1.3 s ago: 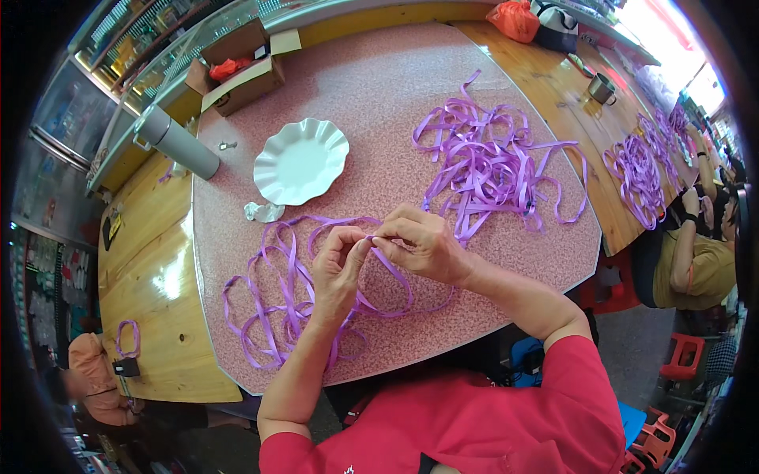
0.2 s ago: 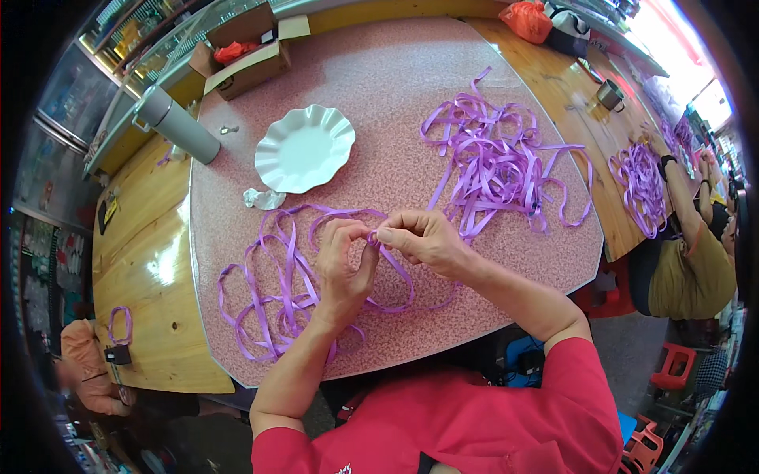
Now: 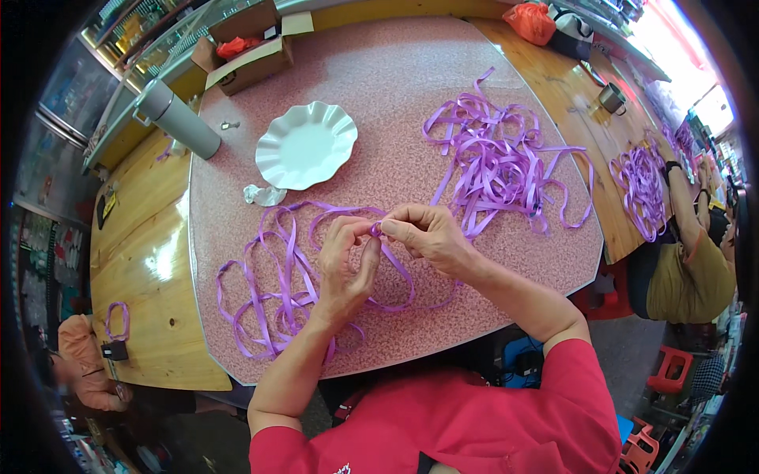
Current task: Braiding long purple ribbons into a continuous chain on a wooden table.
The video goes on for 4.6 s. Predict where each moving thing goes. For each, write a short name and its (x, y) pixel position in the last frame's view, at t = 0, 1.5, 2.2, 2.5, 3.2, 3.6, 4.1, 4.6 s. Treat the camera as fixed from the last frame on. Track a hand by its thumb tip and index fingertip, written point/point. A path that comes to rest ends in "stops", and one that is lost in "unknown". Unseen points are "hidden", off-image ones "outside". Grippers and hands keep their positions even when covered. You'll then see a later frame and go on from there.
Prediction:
left hand: (378, 240)/(371, 230) (372, 235)/(370, 226) (387, 241)/(375, 218) (383, 241)/(373, 230) (357, 230)/(359, 234) (367, 235)/(362, 239) (364, 230)/(369, 250) (375, 241)/(374, 237)
right hand: (386, 225)/(379, 230) (386, 230)/(382, 227) (389, 224)/(386, 223) (386, 224)/(382, 226) (403, 198)/(399, 191) (381, 241)/(377, 229) (384, 246)/(382, 236) (389, 215)/(382, 209)

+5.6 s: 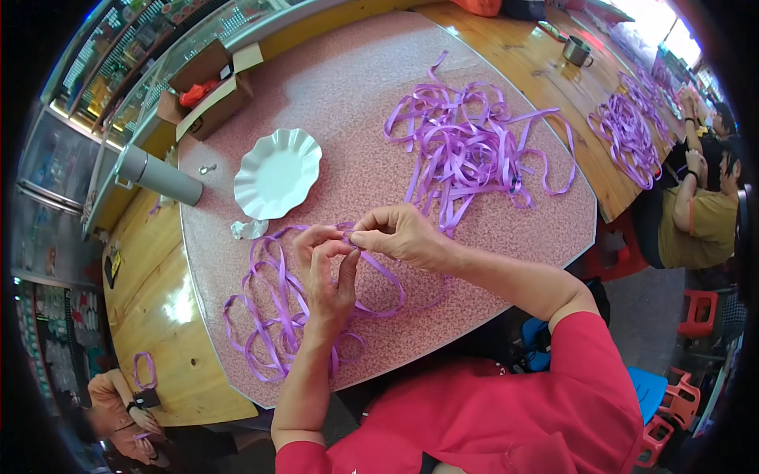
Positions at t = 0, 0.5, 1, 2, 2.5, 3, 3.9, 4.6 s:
left hand: (356, 249)/(347, 247) (341, 246)/(346, 246) (350, 251)/(345, 236) (356, 251)/(343, 238) (356, 248)/(350, 236) (348, 249)/(347, 239) stops

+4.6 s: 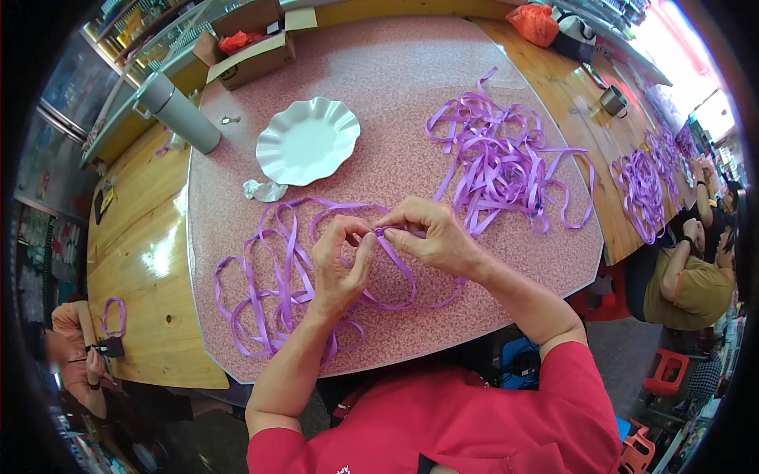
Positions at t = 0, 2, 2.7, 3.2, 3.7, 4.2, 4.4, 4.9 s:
long purple satin ribbon: (379, 231) (380, 232) (385, 236) (374, 272) (554, 143) (479, 191) (465, 203) (381, 256)
left hand: (370, 236)/(367, 234) (377, 240)/(373, 227) (387, 240)/(390, 215) (353, 280)/(351, 281) (514, 209)/(509, 136) (328, 224)/(336, 224) (293, 242)/(302, 246) (380, 258)/(385, 267)
right hand: (390, 235)/(381, 225) (388, 229)/(380, 230) (390, 233)/(383, 237) (405, 264)/(419, 250) (519, 25)/(466, 35) (625, 151)/(615, 153) (602, 165)/(594, 170) (388, 267)/(375, 225)

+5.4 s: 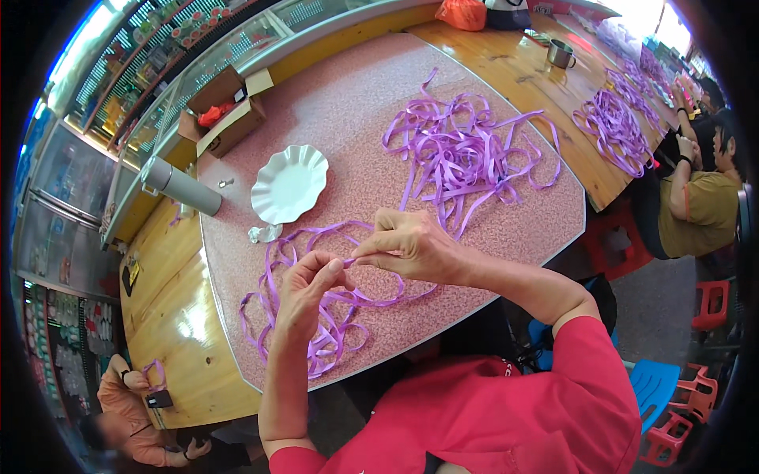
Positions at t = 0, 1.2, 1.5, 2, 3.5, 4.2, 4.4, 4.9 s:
long purple satin ribbon: (347, 263) (353, 274) (352, 273) (358, 278) (360, 264) (363, 276) (364, 267) (353, 254)
left hand: (338, 262)/(343, 266) (351, 297)/(347, 294) (357, 289)/(352, 284) (350, 287)/(351, 286) (366, 285)/(358, 280) (354, 269)/(361, 269) (361, 275)/(362, 267) (349, 262)/(353, 261)
right hand: (369, 263)/(361, 253) (367, 259)/(366, 254) (360, 277)/(362, 281) (364, 269)/(365, 270) (368, 265)/(365, 271) (374, 280)/(368, 269) (370, 273)/(373, 264) (364, 256)/(363, 253)

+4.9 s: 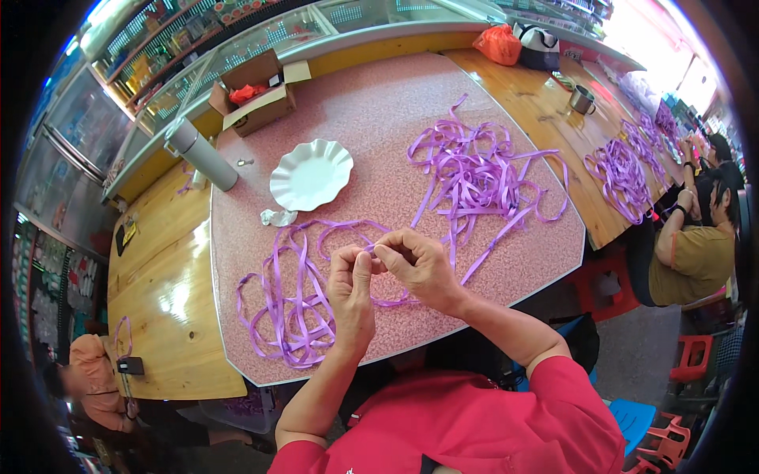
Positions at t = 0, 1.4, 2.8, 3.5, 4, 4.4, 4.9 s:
long purple satin ribbon: (369, 249) (384, 253) (385, 246) (384, 247) (384, 243) (382, 243) (387, 250)
left hand: (364, 255)/(367, 255) (376, 257)/(375, 252) (384, 256)/(382, 251) (380, 254)/(381, 253) (381, 255)/(377, 241) (380, 257)/(372, 247) (379, 257)/(374, 251)
right hand: (379, 253)/(377, 249) (391, 243)/(394, 254) (394, 248)/(387, 245) (395, 242)/(392, 250) (395, 239)/(388, 244) (392, 239)/(387, 246) (392, 253)/(386, 248)

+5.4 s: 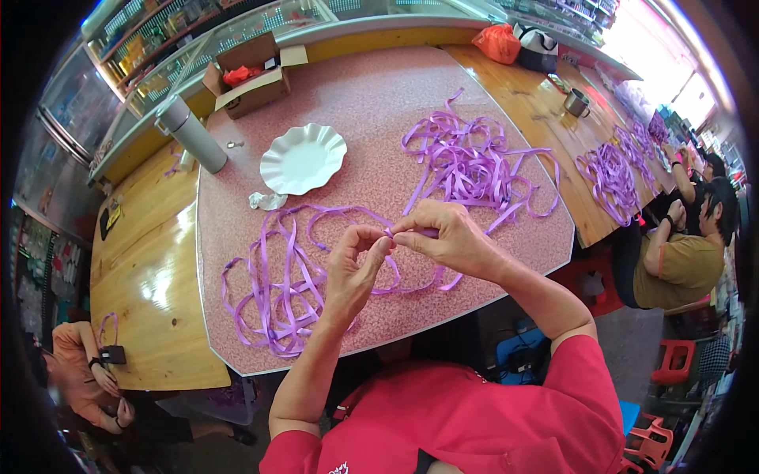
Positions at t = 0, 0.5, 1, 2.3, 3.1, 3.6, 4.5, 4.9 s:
long purple satin ribbon: (389, 233) (391, 229) (375, 220) (367, 221) stops
left hand: (388, 241)/(386, 235) (390, 235)/(389, 231) (374, 225)/(374, 224) (362, 227)/(365, 226) (364, 230)/(363, 228) (363, 231)/(363, 227) (360, 229)/(359, 225) (365, 233)/(364, 222)
right hand: (405, 239)/(401, 228) (404, 233)/(402, 225) (384, 226)/(380, 221) (375, 218)/(371, 211) (373, 226)/(369, 220) (374, 227)/(371, 223) stops

